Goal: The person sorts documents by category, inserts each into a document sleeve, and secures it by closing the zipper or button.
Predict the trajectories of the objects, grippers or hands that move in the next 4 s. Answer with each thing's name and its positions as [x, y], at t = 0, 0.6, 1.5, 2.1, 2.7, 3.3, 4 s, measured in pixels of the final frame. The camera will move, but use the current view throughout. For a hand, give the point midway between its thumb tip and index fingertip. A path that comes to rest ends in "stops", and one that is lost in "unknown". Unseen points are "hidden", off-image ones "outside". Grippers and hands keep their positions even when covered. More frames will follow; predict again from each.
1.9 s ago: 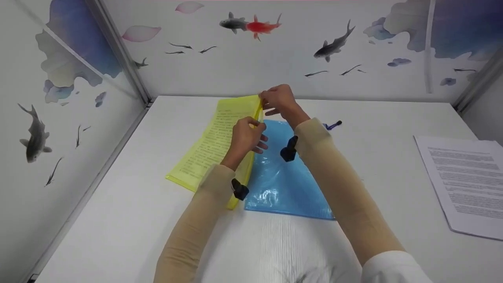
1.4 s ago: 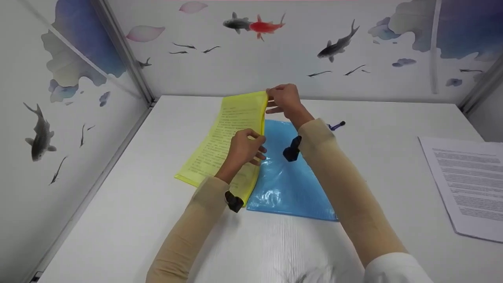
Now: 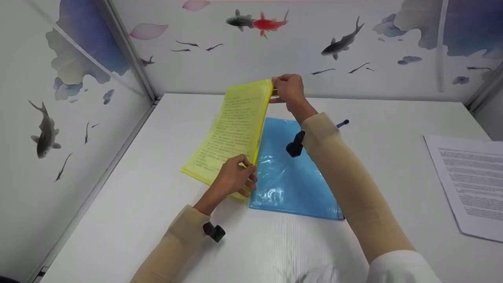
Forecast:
yellow zipper document sleeve: [232, 137] [232, 135] [234, 141] [229, 146] [220, 151] stops
left hand: [257, 169] [249, 192] [235, 229] [235, 226] [235, 224] [240, 215] [245, 200]
right hand: [274, 82] [275, 78] [276, 81] [275, 90] [272, 112] [270, 132] [284, 132]

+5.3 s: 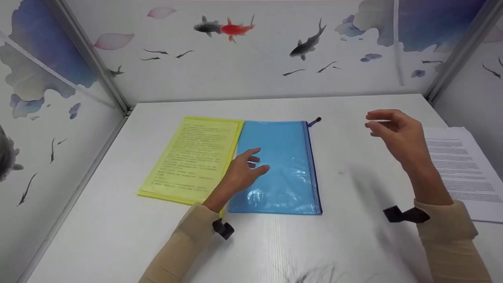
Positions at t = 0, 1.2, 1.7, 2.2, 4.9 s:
white printed document: [454, 171] [454, 171] [454, 171] [443, 167] hidden
left hand: [269, 158] [313, 157] [317, 162] [314, 166] [307, 176]
right hand: [372, 119] [452, 130] [467, 154] [474, 170] unknown

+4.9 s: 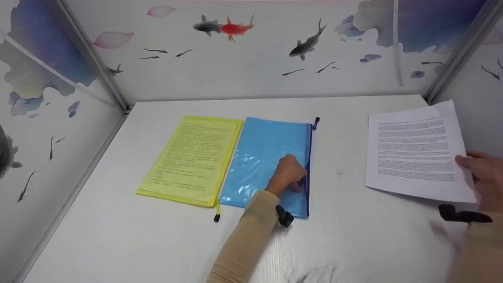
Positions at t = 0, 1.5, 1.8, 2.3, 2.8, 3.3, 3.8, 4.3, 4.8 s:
blue zipper document sleeve: [268, 164] [264, 155] [263, 154] [261, 151] [260, 150] stops
white printed document: hidden [387, 138] [384, 133] [379, 128] [373, 124] [365, 124] [357, 132] [356, 135] [358, 138]
left hand: [305, 176] [303, 153] [300, 149] [298, 144] [296, 139] stops

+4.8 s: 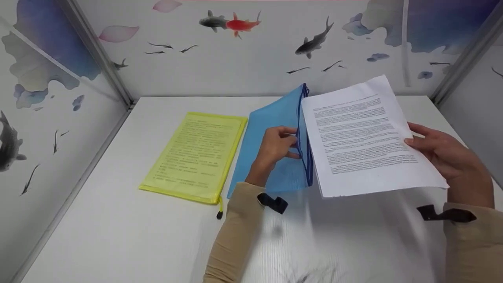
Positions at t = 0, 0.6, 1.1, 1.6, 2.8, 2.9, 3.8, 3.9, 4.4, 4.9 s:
white printed document: [364, 138] [358, 135] [354, 133] [352, 133] [348, 136] [347, 135] [332, 138] [331, 138] [323, 140] [315, 141]
right hand: [404, 134] [398, 133] [394, 132] [394, 131] [395, 129] [396, 130] [378, 133] [376, 134] [365, 134] [353, 136]

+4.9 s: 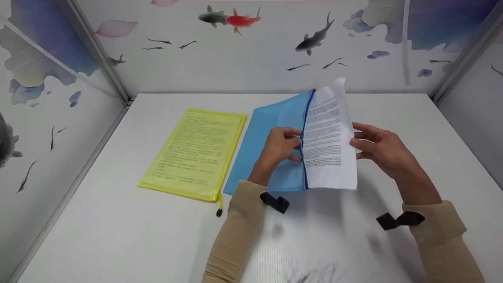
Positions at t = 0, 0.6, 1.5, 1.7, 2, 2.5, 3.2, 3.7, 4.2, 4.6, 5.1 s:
white printed document: [316, 138] [309, 139] [312, 141] [312, 142] [311, 152] hidden hidden hidden hidden hidden hidden
right hand: [353, 133] [340, 133] [322, 132] [319, 132] [315, 135] [310, 137] [314, 133] [324, 120] [330, 93] [324, 91] [322, 95]

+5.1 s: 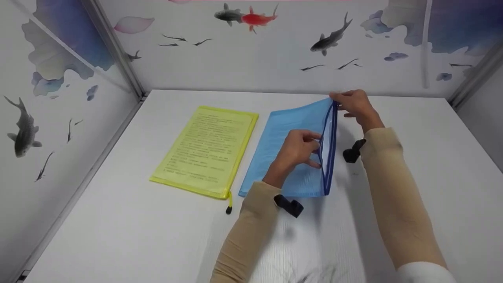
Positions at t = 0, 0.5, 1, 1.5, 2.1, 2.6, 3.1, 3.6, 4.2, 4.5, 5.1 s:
blue zipper document sleeve: [285, 148] [291, 150] [292, 152] [292, 153] [295, 153] [293, 152] [292, 152] [293, 150] [299, 147] stops
left hand: [324, 142] [325, 155] [324, 164] [324, 172] [341, 148] [350, 124] [352, 122] [350, 123] [354, 134] [352, 140] [349, 155]
right hand: [336, 96] [338, 99] [339, 103] [341, 105] [343, 102] [341, 99] [341, 98] [340, 96] [345, 93] stops

